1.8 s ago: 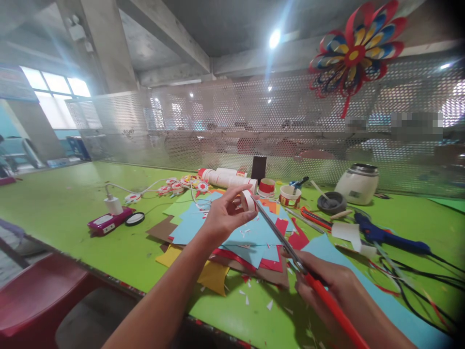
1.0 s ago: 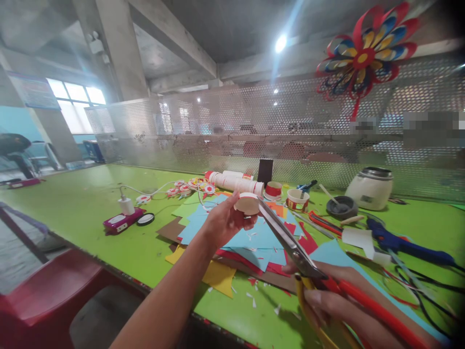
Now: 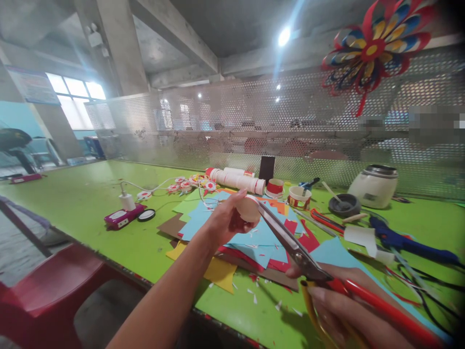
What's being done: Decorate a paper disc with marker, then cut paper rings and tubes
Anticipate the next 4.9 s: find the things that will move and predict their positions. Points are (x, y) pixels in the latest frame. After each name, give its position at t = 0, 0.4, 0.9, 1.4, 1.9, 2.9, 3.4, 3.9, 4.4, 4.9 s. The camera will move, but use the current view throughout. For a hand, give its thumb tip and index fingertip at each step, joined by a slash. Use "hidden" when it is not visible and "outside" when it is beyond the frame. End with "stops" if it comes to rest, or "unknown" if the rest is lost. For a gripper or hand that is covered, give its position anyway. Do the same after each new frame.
white paper cup-bottom disc: (248, 209) (248, 210) (250, 210) (251, 208) (249, 201) (256, 206) (252, 203) (253, 206) (252, 206) (257, 206)
large red and yellow scissors: (317, 274) (318, 274) (319, 275) (316, 271) (319, 260) (314, 257) (314, 261) (313, 266) (308, 262) (310, 274)
left hand: (247, 190)/(255, 208) (249, 191)/(256, 209) (251, 192)/(257, 209) (250, 191)/(258, 206) (241, 189)/(260, 195) (247, 196)/(266, 203) (243, 194)/(259, 200) (247, 196)/(260, 196) (243, 194)/(259, 194) (250, 195)/(264, 193)
right hand: (317, 286)/(304, 269) (317, 285)/(305, 269) (317, 283)/(304, 271) (313, 288)/(317, 317) (311, 274)/(293, 267) (305, 267)/(318, 297) unknown

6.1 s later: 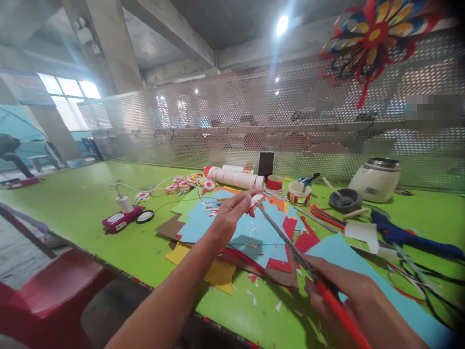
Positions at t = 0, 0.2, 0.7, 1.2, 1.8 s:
right hand: (308, 285)/(290, 261) (307, 287)/(288, 262) (307, 283)/(290, 271) (306, 280)/(284, 264) (309, 287)/(293, 277)

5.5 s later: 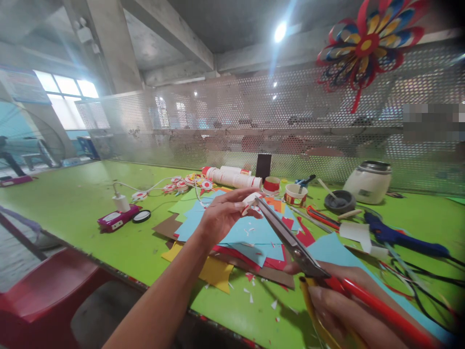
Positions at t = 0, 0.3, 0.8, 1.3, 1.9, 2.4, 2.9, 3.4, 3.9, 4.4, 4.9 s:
left hand: (245, 207)/(258, 190) (243, 207)/(258, 191) (247, 206)/(258, 191) (254, 211)/(255, 189) (259, 215)/(259, 186) (259, 209)/(254, 187) (255, 208)/(248, 189) (256, 208)/(250, 188) (255, 211)/(254, 184) (259, 213)/(257, 186) (262, 214)/(258, 189)
right hand: (324, 292)/(302, 272) (313, 283)/(297, 286) (312, 282)/(306, 298) (306, 281)/(287, 268) (308, 275)/(289, 252) (309, 273)/(299, 246) (306, 275)/(291, 253) (307, 281)/(292, 257) (315, 278)/(300, 249) (318, 279)/(301, 245) (320, 279)/(301, 243)

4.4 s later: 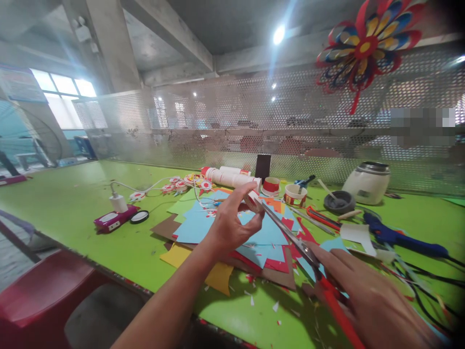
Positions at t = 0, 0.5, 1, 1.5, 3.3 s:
right hand: (321, 280)/(302, 245) (322, 280)/(303, 243) (319, 282)/(302, 250) (320, 279)/(301, 249) (320, 288)/(299, 275)

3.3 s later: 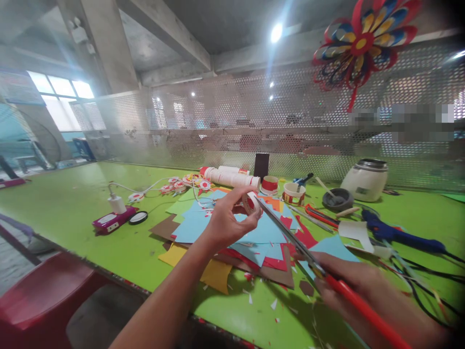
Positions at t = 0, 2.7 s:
white paper cup-bottom disc: (251, 203) (235, 212)
left hand: (260, 214)/(258, 192) (234, 188)/(248, 216)

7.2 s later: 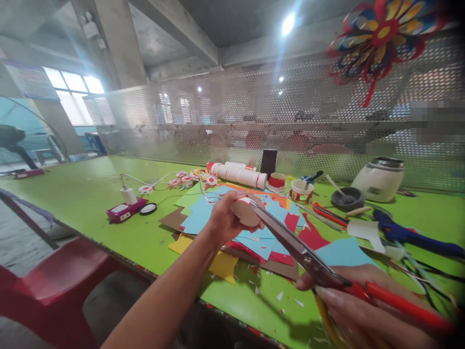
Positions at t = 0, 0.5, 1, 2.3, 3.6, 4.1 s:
white paper cup-bottom disc: (246, 211) (246, 209) (246, 196) (252, 198) (245, 194) (244, 193)
large red and yellow scissors: hidden hidden (326, 276) (326, 276) (320, 243) (316, 246)
left hand: (245, 193)/(260, 207) (246, 191)/(256, 202) (241, 183)/(260, 187) (245, 191)/(266, 191) (238, 180)/(250, 186) (234, 183)/(247, 186)

